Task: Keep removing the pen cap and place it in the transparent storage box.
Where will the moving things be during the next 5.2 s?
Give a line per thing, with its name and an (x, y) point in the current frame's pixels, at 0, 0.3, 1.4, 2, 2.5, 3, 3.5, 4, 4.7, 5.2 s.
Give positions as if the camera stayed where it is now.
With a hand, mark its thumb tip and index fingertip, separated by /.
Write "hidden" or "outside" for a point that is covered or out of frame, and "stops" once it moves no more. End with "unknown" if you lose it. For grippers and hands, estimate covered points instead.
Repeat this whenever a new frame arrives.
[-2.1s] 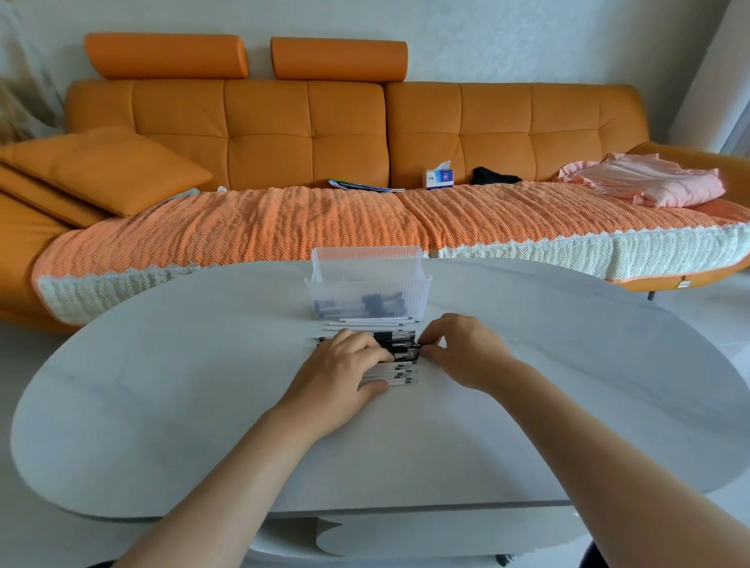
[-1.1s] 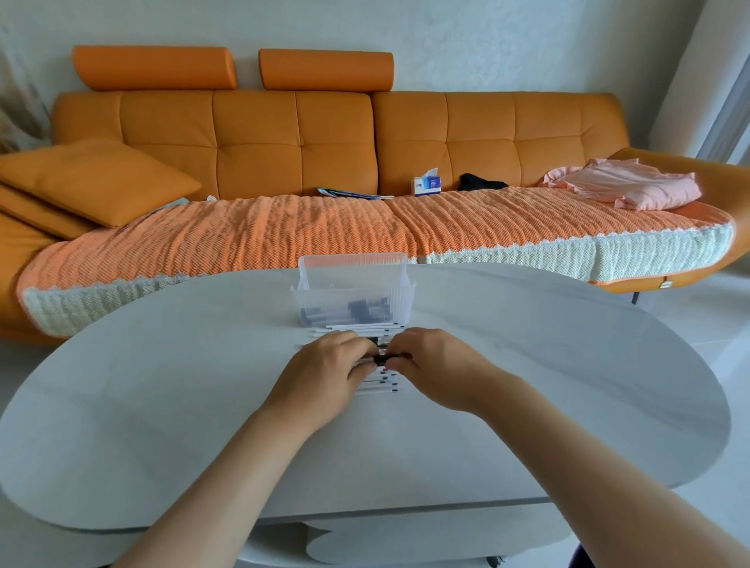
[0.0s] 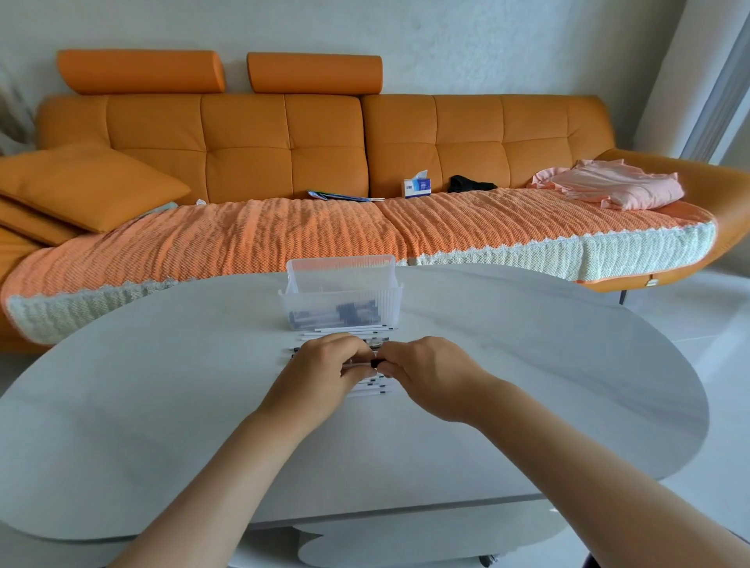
clear pen with black grip: (359, 364) (355, 358) (350, 368) (344, 369) (347, 379) (349, 377) (350, 376) (340, 367) (317, 366) (325, 384)
pen cap with black clip: (397, 357) (401, 356) hidden hidden hidden hidden hidden hidden hidden (413, 379)
left hand: (376, 371)/(372, 364) (363, 365)/(364, 356) (365, 372)/(368, 361) (360, 364)/(362, 362) (366, 369)/(362, 378) (365, 366)/(357, 378) (366, 369)/(360, 385) (359, 365)/(356, 378) (348, 369)/(346, 362) (355, 385)/(352, 380)
right hand: (383, 358)/(394, 368) (407, 357)/(396, 354) (388, 361)/(388, 367) (377, 366)/(379, 367) (381, 380)/(389, 377) (381, 372)/(383, 375) (380, 379)/(383, 371) (381, 367)/(381, 370) (389, 365)/(390, 371) (412, 359)/(409, 349)

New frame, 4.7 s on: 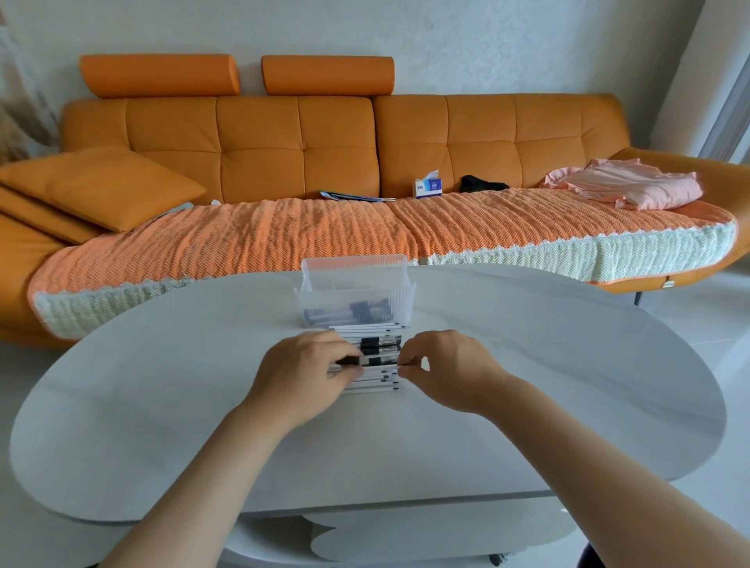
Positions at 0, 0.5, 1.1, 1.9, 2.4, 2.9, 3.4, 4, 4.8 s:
clear pen with black grip: (333, 362) (340, 380) (345, 375) (331, 352) (331, 334) (331, 337) (326, 342) (334, 360) (346, 365)
thin white pen refill: hidden hidden (362, 329) (369, 327) (375, 326) (387, 331) (385, 329) (384, 350) (388, 354)
left hand: (362, 365)/(360, 358) (369, 381)/(366, 376) (371, 381)/(376, 361) (354, 348)/(354, 348) (344, 334)/(350, 321) (352, 325)/(355, 320) (345, 331)/(351, 334) (365, 355)/(371, 344) (386, 360)/(382, 358)
right hand: (402, 362)/(403, 368) (425, 357)/(422, 347) (420, 350)/(415, 346) (408, 319)/(406, 327) (405, 324)/(402, 326) (424, 328)/(412, 333) (425, 327)/(412, 334) (407, 349)/(397, 344) (390, 361)/(391, 352)

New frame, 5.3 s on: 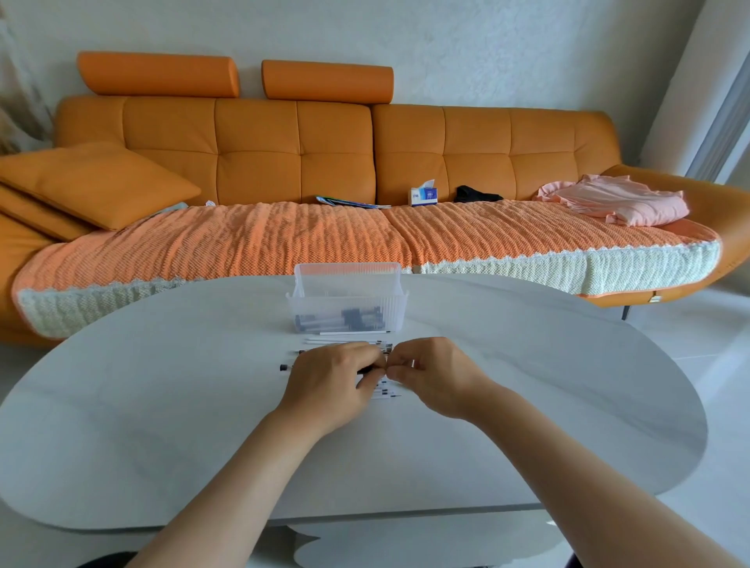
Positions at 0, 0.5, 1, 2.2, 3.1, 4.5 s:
small silver pen tip: (417, 355) (417, 355) (417, 355) (376, 369) (387, 367) hidden
right hand: (392, 368)/(396, 381) (412, 391)/(410, 386) (428, 348)/(423, 343) (380, 371)/(379, 367) (391, 362)/(396, 370) (424, 370)/(420, 368)

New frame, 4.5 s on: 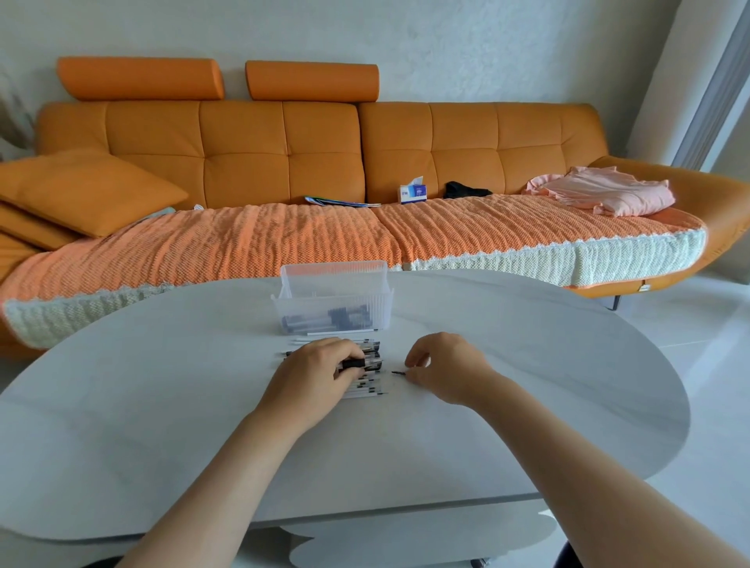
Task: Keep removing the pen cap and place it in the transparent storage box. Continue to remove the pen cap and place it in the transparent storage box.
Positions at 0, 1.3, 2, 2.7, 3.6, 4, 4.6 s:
clear pen with black grip: (335, 365) (343, 367) (344, 374) (336, 320) hidden hidden hidden
pen cap with black clip: (403, 374) (384, 360) (369, 374) (360, 321) hidden hidden hidden
left hand: (360, 368)/(363, 359) (356, 363)/(360, 365) (358, 378)/(365, 373) (308, 321)/(304, 289) (312, 328)/(302, 286) (331, 335)/(333, 316) (360, 395)/(358, 388)
right hand: (410, 367)/(406, 365) (376, 359)/(371, 357) (373, 373)/(381, 391) (372, 318)/(355, 315) (342, 304)/(325, 297) (365, 325)/(347, 329) (390, 382)/(388, 386)

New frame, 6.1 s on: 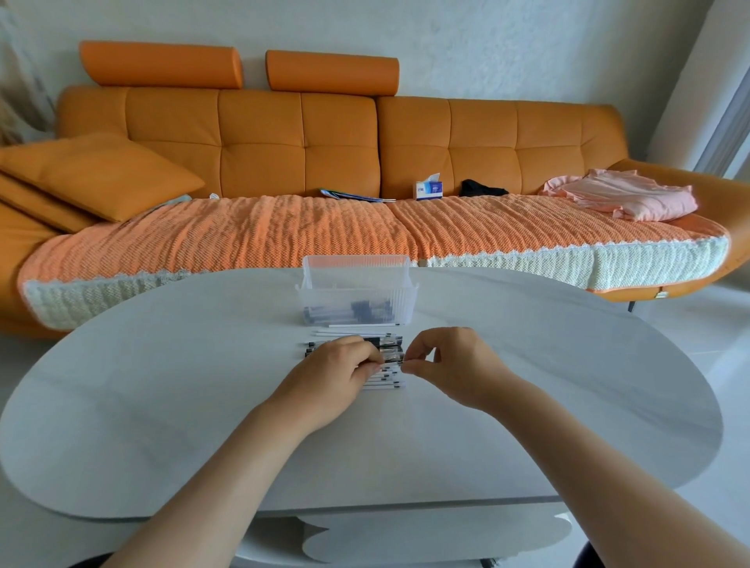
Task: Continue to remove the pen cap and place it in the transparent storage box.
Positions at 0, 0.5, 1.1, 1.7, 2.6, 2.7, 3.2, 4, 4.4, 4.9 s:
clear pen with black grip: hidden hidden (365, 355) (364, 339) (362, 356) (355, 355) (355, 362) (362, 365) stops
pen cap with black clip: hidden hidden hidden (394, 338) (395, 354) (401, 353) (419, 372) hidden hidden hidden
left hand: (379, 360)/(382, 360) (379, 376)/(381, 379) (374, 383)/(375, 362) (368, 351)/(367, 330) (373, 360)/(370, 356) (367, 357)/(366, 352) (368, 363)/(371, 356) (380, 363)/(382, 364) (382, 366)/(386, 365) (392, 371)/(387, 362)
right hand: (402, 363)/(407, 364) (393, 386)/(396, 378) (392, 348)/(382, 350) (397, 331)/(391, 333) (391, 351)/(387, 354) (415, 351)/(402, 350) (428, 363)/(411, 348) (400, 360)/(397, 362) (394, 373)/(400, 370) (396, 369)/(397, 369)

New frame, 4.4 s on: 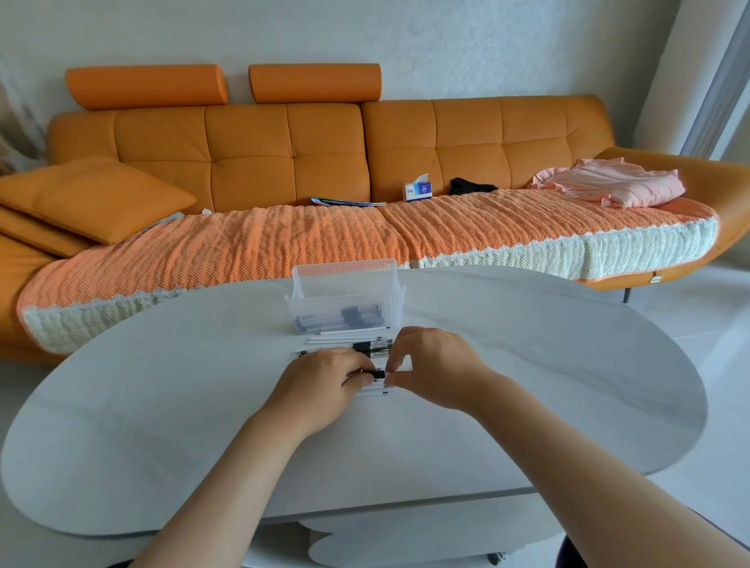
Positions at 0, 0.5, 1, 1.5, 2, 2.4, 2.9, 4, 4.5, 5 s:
clear pen with black grip: (355, 374) (357, 375) (355, 374) (348, 372) (287, 359) (332, 370) (330, 389) (326, 369) (325, 369) (322, 356)
thin white pen refill: hidden hidden hidden (380, 370) (361, 362) (375, 368) (370, 372) hidden hidden hidden
left hand: (371, 370)/(375, 368) (380, 374)/(375, 365) (372, 368)/(367, 379) (373, 368)/(361, 375) (301, 356)/(307, 354) (358, 379)/(359, 375) (357, 391)/(364, 388) (361, 386)/(358, 362) (359, 386)/(356, 360) (348, 353)/(348, 352)
right hand: (382, 376)/(389, 373) (384, 372)/(386, 372) (384, 373)/(386, 369) (383, 366)/(387, 368) (415, 357)/(412, 368) (391, 367)/(392, 372) (417, 351)/(414, 344) (392, 326)/(378, 316) (386, 326)/(383, 325) (397, 323)/(397, 329)

